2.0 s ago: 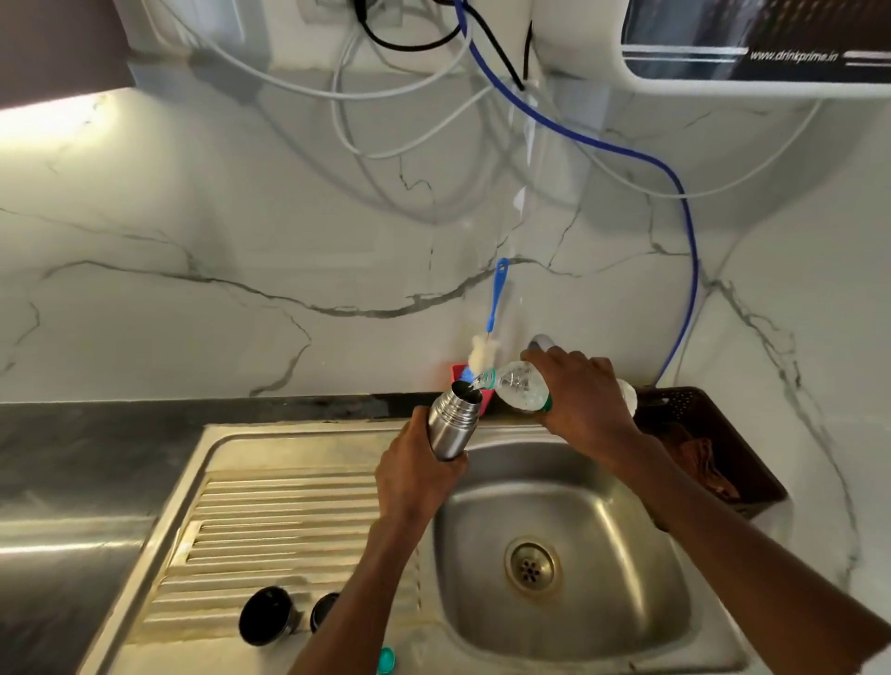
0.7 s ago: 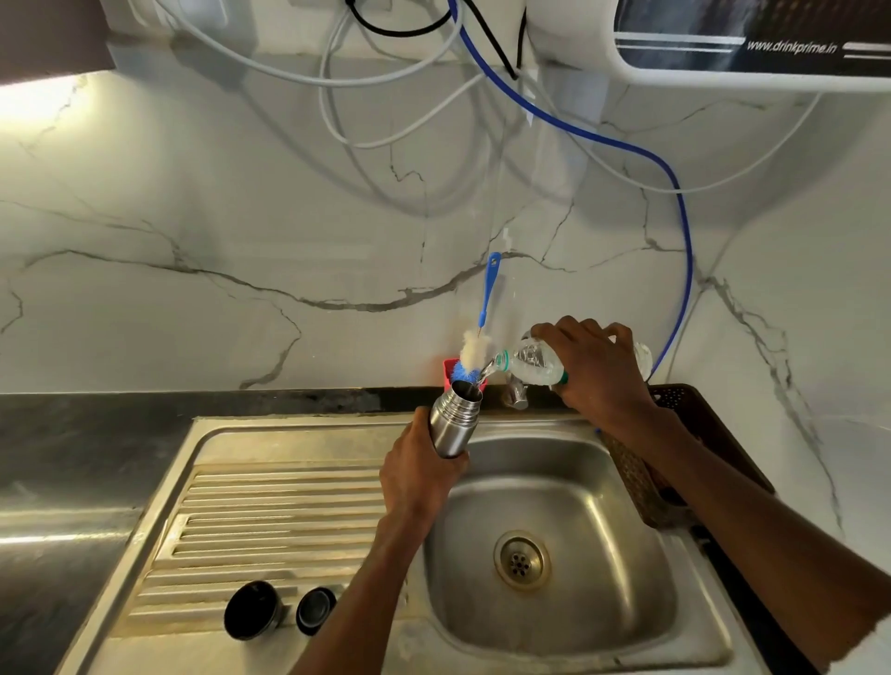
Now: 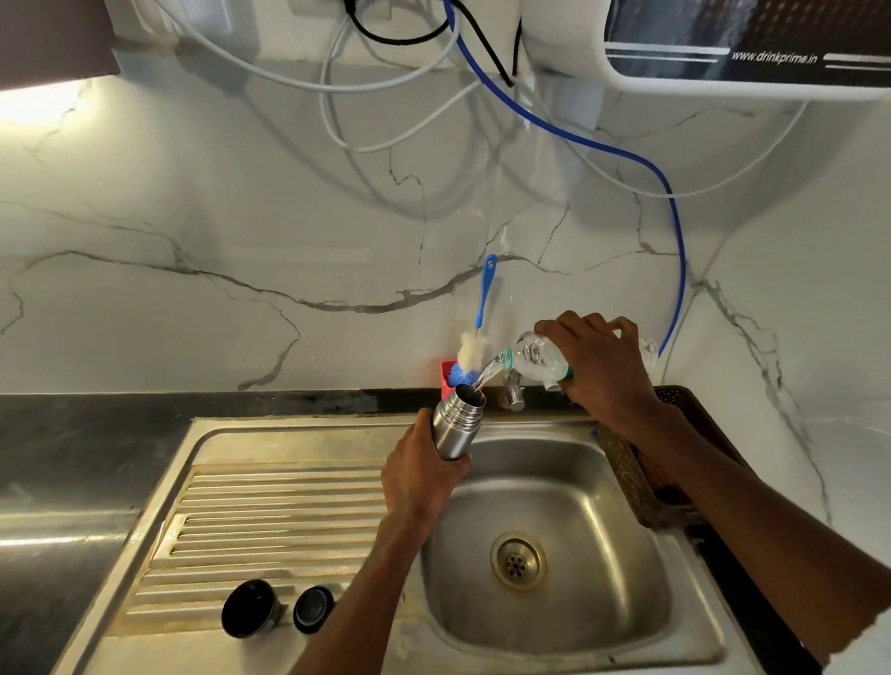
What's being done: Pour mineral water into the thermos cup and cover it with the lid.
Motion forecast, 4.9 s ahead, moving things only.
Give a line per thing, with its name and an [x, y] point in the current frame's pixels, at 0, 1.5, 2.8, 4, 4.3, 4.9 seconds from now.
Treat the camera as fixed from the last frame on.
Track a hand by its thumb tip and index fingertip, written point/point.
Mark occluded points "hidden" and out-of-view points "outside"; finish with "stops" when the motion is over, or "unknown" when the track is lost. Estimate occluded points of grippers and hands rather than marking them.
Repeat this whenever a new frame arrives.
clear plastic water bottle with green label: [568, 359] [573, 353] [570, 344] [559, 339] [554, 335] [512, 345]
left hand: [470, 457]/[441, 421] [472, 460]/[441, 422] [471, 463]/[441, 427] [465, 465]/[435, 431] [465, 471]/[436, 435] [462, 473]/[432, 440]
right hand: [561, 394]/[544, 330] [569, 386]/[548, 328] [575, 379]/[548, 322] [567, 370]/[532, 322] [571, 364]/[528, 320] [523, 367]/[479, 348]

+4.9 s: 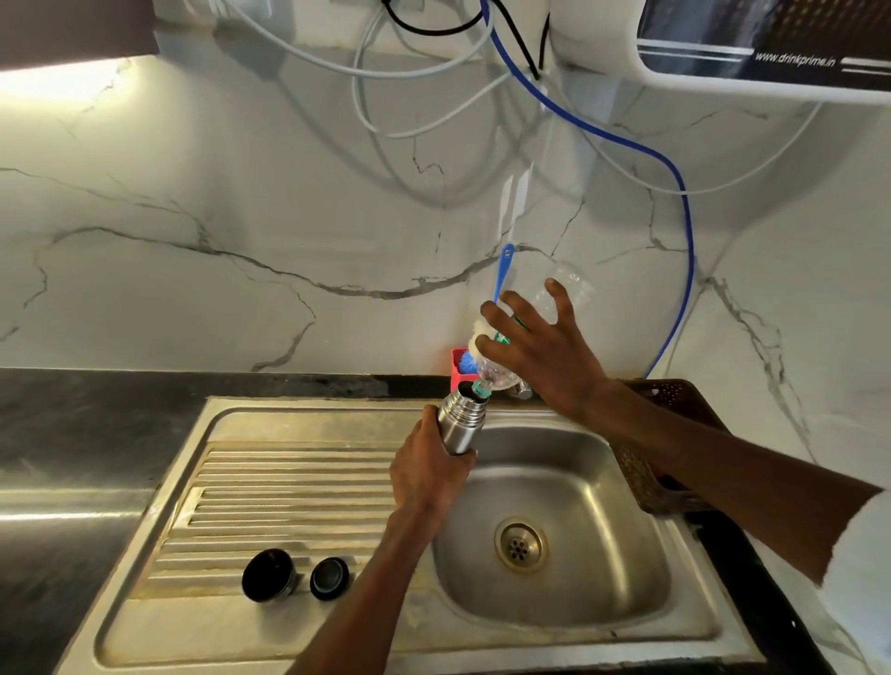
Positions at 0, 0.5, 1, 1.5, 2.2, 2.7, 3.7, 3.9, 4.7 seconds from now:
stainless steel thermos body: [457, 426] [431, 429] [336, 432] [234, 457] [249, 464] [245, 472] stops
clear plastic water bottle with green label: [529, 330] [490, 326] [406, 440] [322, 489] [332, 482] [381, 505] [479, 533] [487, 519] [518, 537]
small teal bottle cap: hidden [382, 619] [382, 619] [382, 619] [382, 619] [382, 619] [404, 549] [422, 472] [463, 478]
left hand: [476, 452]/[448, 419] [446, 455]/[417, 430] [363, 446]/[317, 424] [266, 468]/[219, 450] [278, 471]/[235, 450] [229, 481]/[179, 486] [413, 554]/[412, 541] [420, 477]/[418, 473] [466, 487]/[458, 479]
right hand: [539, 351]/[497, 331] [506, 352]/[454, 330] [358, 419]/[406, 403] [295, 455]/[341, 447] [310, 453]/[347, 438] [353, 490]/[384, 463] [445, 544]/[465, 494] [456, 534]/[485, 481] [484, 544]/[484, 492]

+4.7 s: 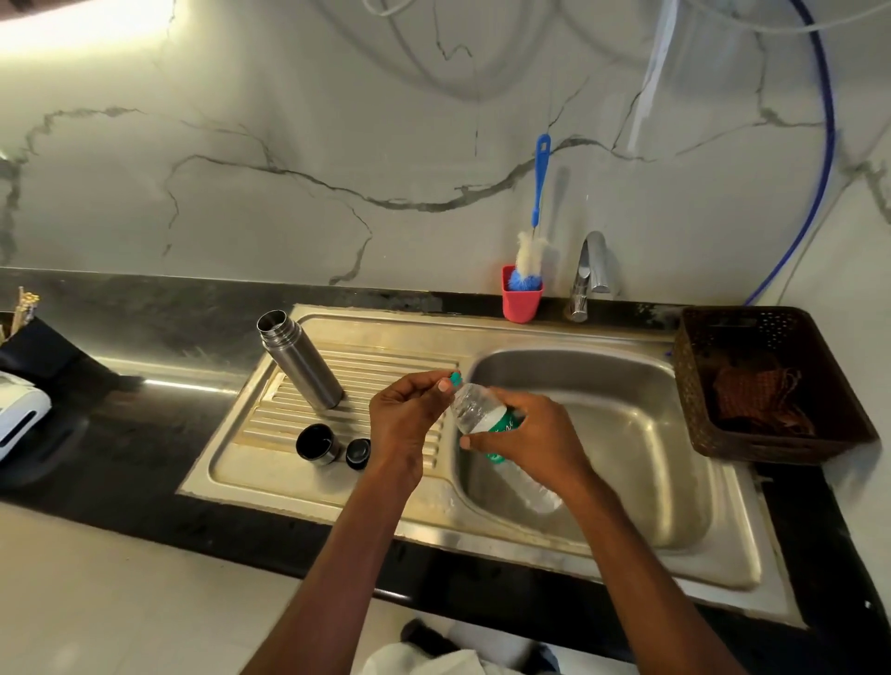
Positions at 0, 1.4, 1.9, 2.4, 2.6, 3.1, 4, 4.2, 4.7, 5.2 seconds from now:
clear plastic water bottle with green label: [504, 441] [407, 406] [446, 321] [449, 276] [450, 268] stops
small teal bottle cap: [455, 380] [385, 337] [454, 273] [454, 241] [450, 231] stops
black thermos stopper: [358, 452] [358, 452] [358, 452] [358, 452] [358, 452] [358, 452] [358, 452] [359, 452] [332, 358] [262, 299]
left hand: [453, 387]/[449, 380] [395, 344]/[396, 337] [432, 364]/[426, 341] [428, 367]/[417, 343] [429, 369]/[417, 344] [429, 371]/[417, 344] [301, 402]/[312, 395] [275, 435]/[280, 422] [263, 359]/[253, 347] [313, 355]/[296, 329]
right hand: [463, 440]/[482, 398] [426, 412]/[439, 409] [434, 348]/[466, 333] [441, 291]/[469, 281] [445, 288]/[471, 275] [445, 294]/[481, 284] [340, 467]/[356, 421] [349, 478]/[355, 432] [315, 376]/[336, 335] [264, 320]/[248, 282]

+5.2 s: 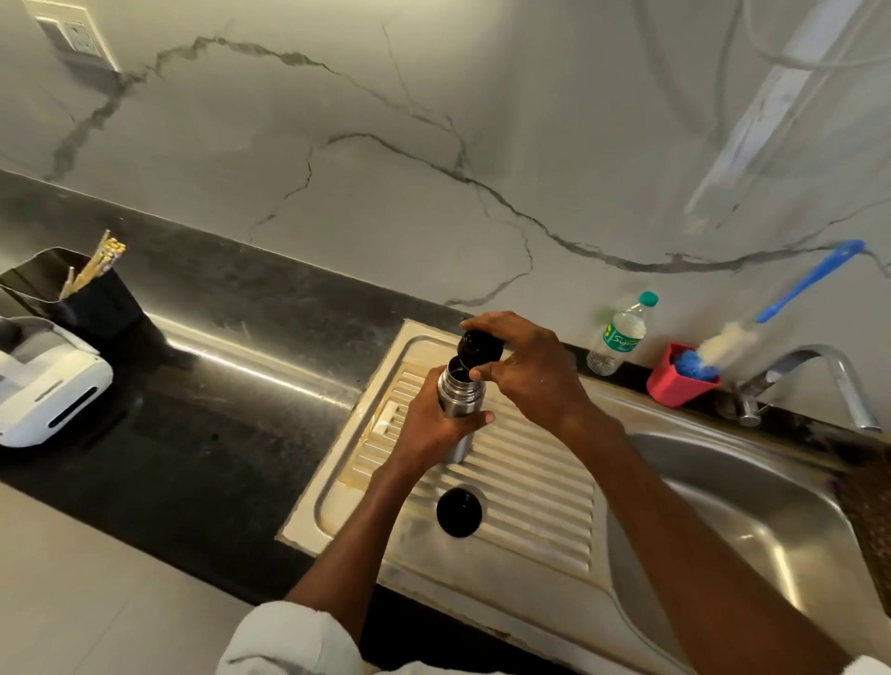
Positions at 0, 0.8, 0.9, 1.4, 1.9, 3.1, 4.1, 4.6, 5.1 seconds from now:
stainless steel thermos body: [458, 409] [588, 437] [601, 446] [617, 467] [612, 468] [574, 463] [409, 427] [490, 431] [590, 457]
black thermos stopper: [479, 349] [649, 400] [665, 410] [687, 434] [683, 436] [648, 425] [434, 385] [515, 393] [623, 422]
steel thermos cup lid with black interior: [459, 511] [459, 511] [459, 511] [459, 511] [459, 511] [459, 511] [453, 512] [593, 452] [758, 447]
left hand: [492, 416]/[467, 376] [637, 463]/[609, 425] [650, 475]/[622, 438] [673, 491]/[642, 450] [666, 491]/[639, 456] [631, 484]/[601, 433] [441, 433]/[413, 401] [528, 444]/[498, 415] [638, 473]/[610, 435]
right hand: [474, 375]/[467, 324] [643, 433]/[643, 373] [659, 438]/[662, 376] [672, 457]/[682, 396] [657, 448]/[675, 389] [612, 416]/[640, 396] [435, 550]/[434, 487] [575, 449]/[603, 440] [744, 460]/[805, 438]

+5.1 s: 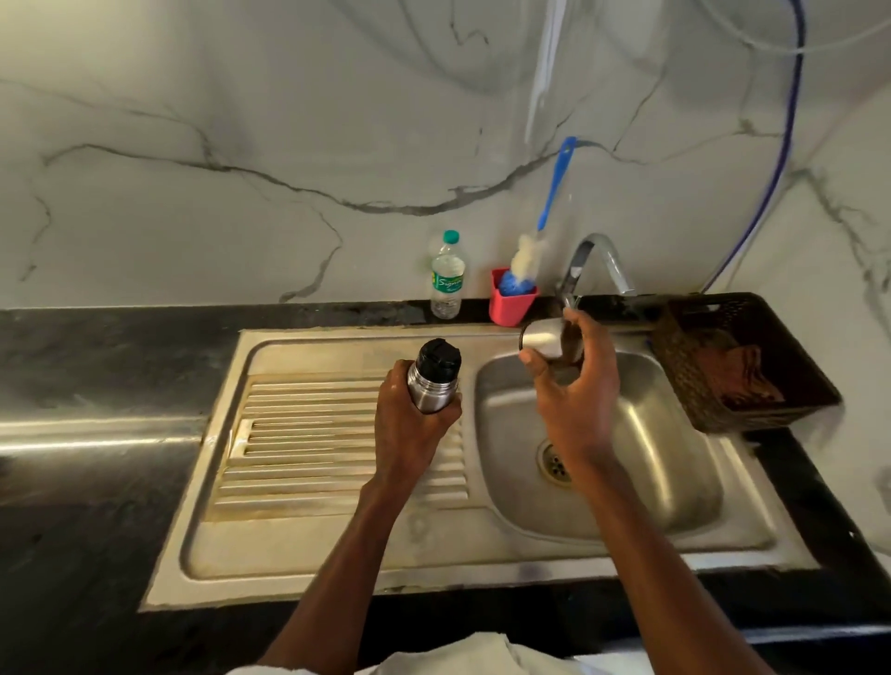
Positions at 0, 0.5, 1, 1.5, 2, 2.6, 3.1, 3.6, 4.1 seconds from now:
stainless steel thermos body: [427, 401] [443, 398] [429, 435] [438, 441] [442, 442] [433, 439] [424, 436] [414, 431] [361, 400]
black thermos stopper: [439, 359] [462, 358] hidden hidden hidden hidden hidden hidden hidden
steel thermos cup lid with black interior: [547, 340] [528, 349] [490, 384] [500, 392] [510, 392] [502, 393] [485, 388] [465, 384] [365, 365]
left hand: [461, 400]/[429, 375] [478, 406]/[447, 375] [489, 425]/[458, 390] [493, 434]/[469, 401] [502, 436]/[477, 398] [495, 437]/[471, 398] [487, 432]/[461, 394] [474, 427]/[448, 391] [403, 387]/[358, 363]
right hand: [528, 356]/[565, 320] [516, 368]/[530, 325] [491, 410]/[480, 352] [493, 409]/[486, 352] [499, 404]/[494, 356] [485, 396]/[490, 359] [475, 402]/[474, 355] [447, 394]/[454, 358] [396, 336]/[408, 337]

